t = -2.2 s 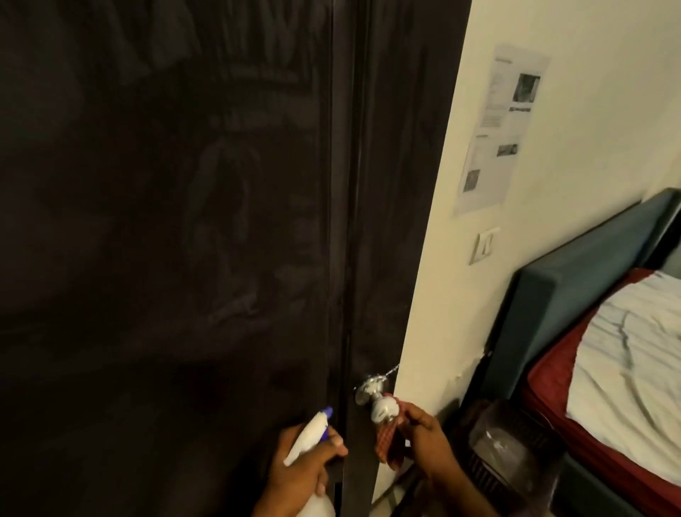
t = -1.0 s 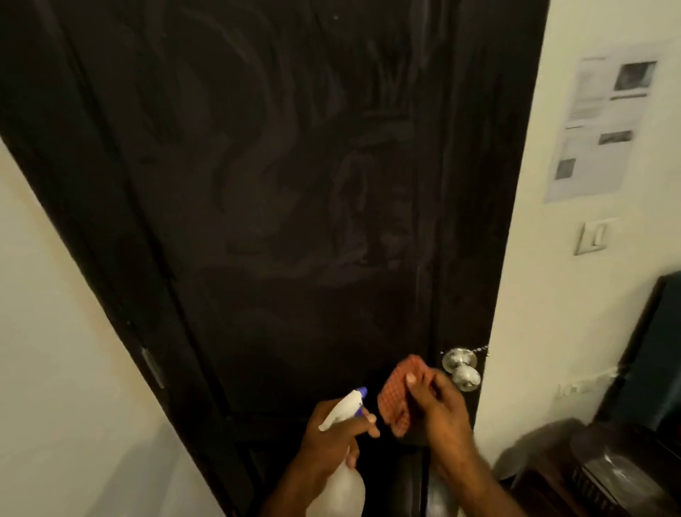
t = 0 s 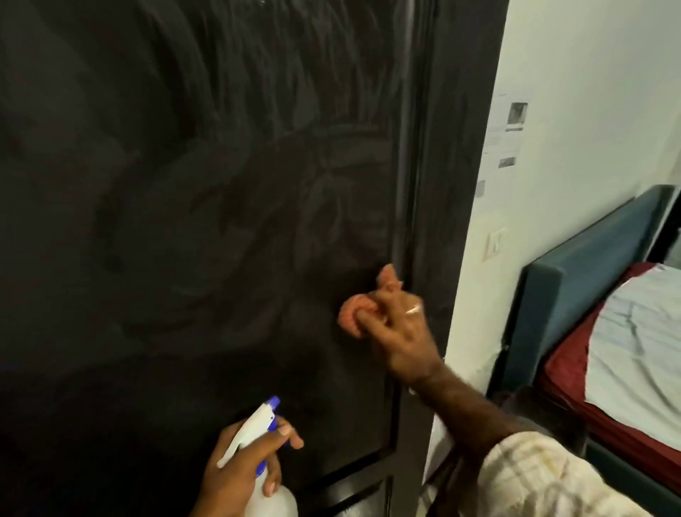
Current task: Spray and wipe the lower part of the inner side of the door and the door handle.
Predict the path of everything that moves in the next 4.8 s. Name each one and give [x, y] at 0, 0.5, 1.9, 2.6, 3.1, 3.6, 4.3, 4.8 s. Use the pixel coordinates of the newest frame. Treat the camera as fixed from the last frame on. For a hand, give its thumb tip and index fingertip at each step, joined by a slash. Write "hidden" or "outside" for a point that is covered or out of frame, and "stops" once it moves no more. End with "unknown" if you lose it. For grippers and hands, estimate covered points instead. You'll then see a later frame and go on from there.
white spray bottle with blue nozzle: [262, 480] [354, 423] [377, 493] [385, 500] outside outside outside outside
red checkered cloth: [365, 307] [434, 309] [425, 406] [462, 406] [472, 447] [530, 504] [493, 466] [473, 443]
dark wooden door with silver knob: [234, 250] [247, 260] [271, 339] [310, 342] [314, 355] [322, 365] [327, 365] [331, 366]
left hand: [286, 429]/[289, 435] [370, 360]/[365, 371] [398, 450]/[389, 443] [422, 452]/[406, 446] [433, 496]/[426, 493] outside/[452, 509] [439, 487]/[424, 491] [430, 479]/[419, 490]
right hand: [360, 314]/[353, 305] [432, 321]/[430, 302] [434, 383]/[414, 381] [466, 401]/[455, 401] [469, 472]/[465, 443] [538, 456]/[521, 456] [507, 431]/[486, 440] [465, 456]/[463, 445]

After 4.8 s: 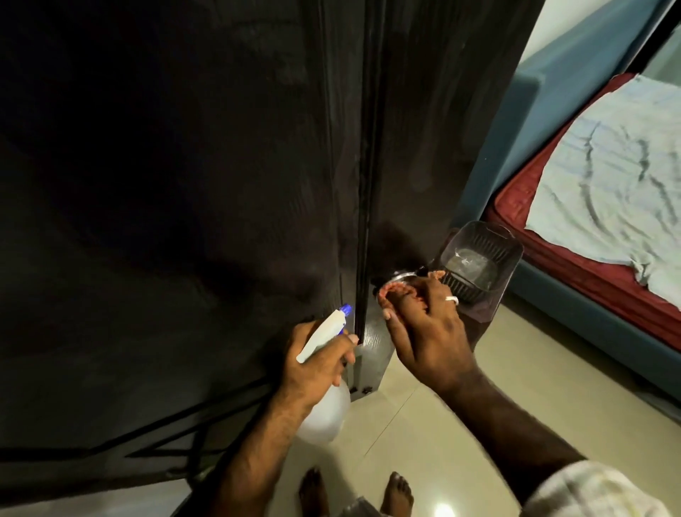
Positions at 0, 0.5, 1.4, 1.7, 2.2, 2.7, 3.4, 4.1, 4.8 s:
white spray bottle with blue nozzle: [325, 384] [327, 376] [327, 378] [321, 379] [325, 383] [327, 370] [333, 364] [323, 369] [287, 366]
red checkered cloth: [402, 292] [400, 288] [425, 272] [413, 278] [409, 271] [410, 341] [452, 274] [382, 247] [354, 285]
dark wooden door with silver knob: [229, 229] [236, 232] [241, 225] [232, 221] [231, 217] [236, 205] [235, 203] [215, 184] [181, 190]
left hand: [351, 335]/[343, 343] [351, 327]/[347, 342] [351, 326]/[338, 314] [344, 329]/[335, 320] [348, 332]/[336, 322] [352, 321]/[340, 310] [360, 315]/[355, 313] [349, 313]/[337, 302] [313, 307]/[305, 300]
right hand: [392, 307]/[392, 294] [392, 302]/[396, 292] [381, 330]/[375, 297] [402, 274]/[399, 282] [375, 302]/[378, 283] [423, 278]/[394, 291] [455, 262]/[465, 248] [373, 270]/[373, 244] [376, 290]/[373, 276]

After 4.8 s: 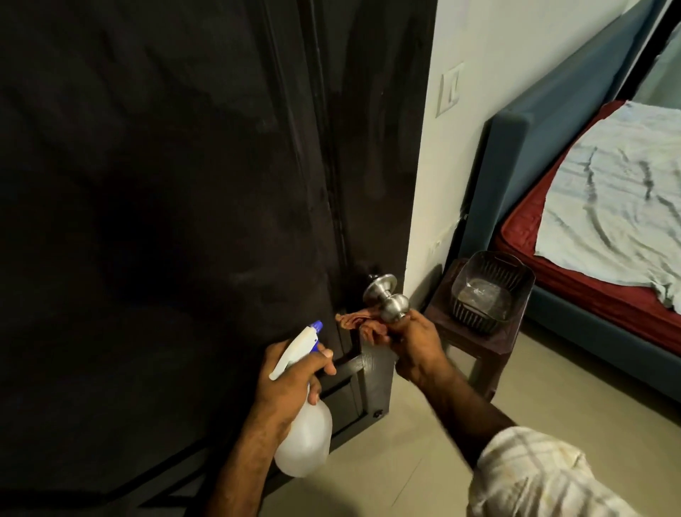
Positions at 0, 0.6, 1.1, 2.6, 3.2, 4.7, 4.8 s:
white spray bottle with blue nozzle: [303, 410] [317, 383] [316, 384] [289, 381] [293, 374] [329, 433] [324, 435]
red checkered cloth: [365, 324] [368, 285] [393, 268] [351, 293] [342, 253] [407, 307] [410, 317]
dark wooden door with silver knob: [202, 245] [207, 247] [194, 238] [155, 231] [162, 231] [192, 251] [201, 257]
left hand: [326, 349]/[318, 342] [344, 327]/[329, 319] [338, 331]/[329, 323] [310, 328]/[298, 319] [312, 322]/[303, 315] [355, 372]/[346, 363] [354, 375]/[343, 366]
right hand: [388, 328]/[383, 314] [361, 314]/[363, 283] [379, 272]/[386, 267] [352, 258]/[345, 267] [348, 277]/[338, 247] [397, 336]/[394, 321] [401, 328]/[412, 321]

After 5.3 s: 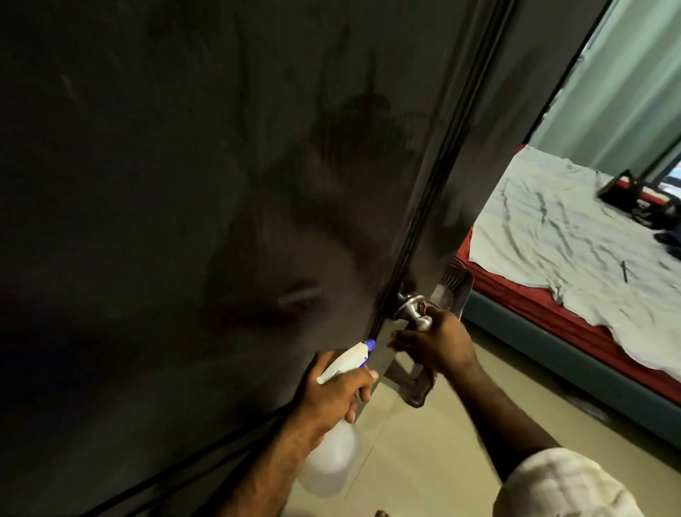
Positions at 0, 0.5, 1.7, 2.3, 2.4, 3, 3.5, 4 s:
white spray bottle with blue nozzle: [332, 429] [319, 424] [335, 409] [344, 406] [349, 400] [368, 406] [378, 404] [393, 405]
red checkered cloth: [410, 343] [421, 318] [414, 333] [392, 333] [388, 333] [436, 328] [396, 313] [440, 307]
dark wooden door with silver knob: [245, 235] [246, 243] [257, 245] [253, 261] [252, 258] [219, 244] [187, 225] [199, 241]
left hand: [371, 373]/[359, 368] [363, 369]/[349, 360] [375, 357]/[364, 348] [379, 352]/[368, 345] [379, 346]/[366, 343] [376, 343]/[371, 341] [382, 340]/[369, 334] [407, 349]/[409, 356]
right hand: [398, 331]/[409, 319] [424, 342]/[420, 314] [415, 322]/[429, 311] [379, 334]/[408, 300] [384, 328]/[411, 295] [413, 305]/[392, 320] [399, 291]/[376, 302] [445, 279]/[432, 286]

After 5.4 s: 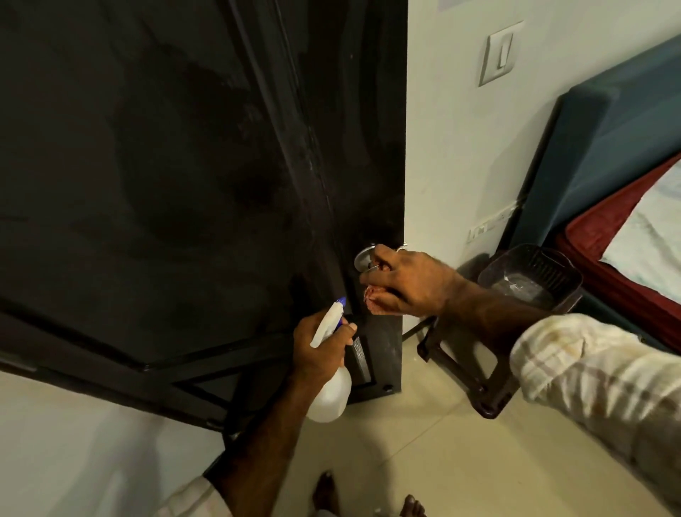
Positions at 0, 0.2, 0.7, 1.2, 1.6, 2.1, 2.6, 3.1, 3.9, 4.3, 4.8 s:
white spray bottle with blue nozzle: [329, 369] [331, 368] [330, 372] [321, 381] [327, 379] [316, 385] [315, 382] [325, 377] [304, 348] [299, 337] [271, 322]
red checkered cloth: [378, 298] [380, 307] [385, 314] [397, 310] [377, 311] [377, 313] [381, 310] [373, 306] [367, 292] [369, 278] [366, 256]
left hand: [352, 325]/[341, 321] [354, 323]/[341, 318] [352, 327]/[343, 324] [346, 335]/[337, 331] [352, 333]/[345, 331] [343, 337]/[337, 333] [339, 333]/[336, 333] [348, 328]/[342, 327] [323, 301]/[323, 306] [320, 291]/[319, 294] [301, 284]/[293, 284]
right hand: [370, 294]/[360, 273] [385, 290]/[364, 272] [379, 299]/[366, 273] [387, 301]/[369, 272] [378, 294]/[372, 271] [379, 305]/[372, 274] [382, 309]/[371, 273] [364, 286]/[367, 266] [356, 301]/[368, 265] [396, 260]/[384, 274] [356, 263]/[370, 238]

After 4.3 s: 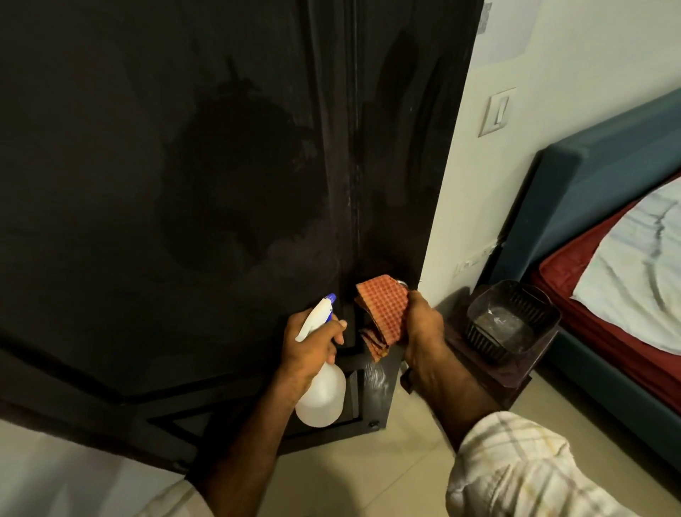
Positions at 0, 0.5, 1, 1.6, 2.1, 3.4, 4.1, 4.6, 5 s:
white spray bottle with blue nozzle: [319, 370] [289, 354] [284, 353] [273, 351] [284, 352] [337, 371] [378, 361] [357, 359] [348, 358]
red checkered cloth: [382, 310] [383, 288] [371, 294] [370, 288] [383, 271] [404, 353] [410, 332] [383, 273] [371, 291]
dark wooden door with silver knob: [220, 224] [221, 220] [234, 224] [219, 222] [228, 222] [241, 235] stops
left hand: [341, 322]/[341, 326] [321, 314]/[314, 315] [317, 316]/[307, 307] [311, 321]/[303, 313] [319, 317]/[313, 307] [364, 337]/[359, 342] [389, 326]/[386, 332] [360, 322]/[354, 318] [351, 319]/[339, 312]
right hand: [410, 293]/[396, 307] [372, 295]/[388, 271] [388, 269]/[396, 280] [379, 271]/[398, 262] [392, 262]/[383, 280] [400, 342]/[391, 356] [407, 324]/[404, 319] [367, 298]/[372, 281] [404, 275]/[391, 278]

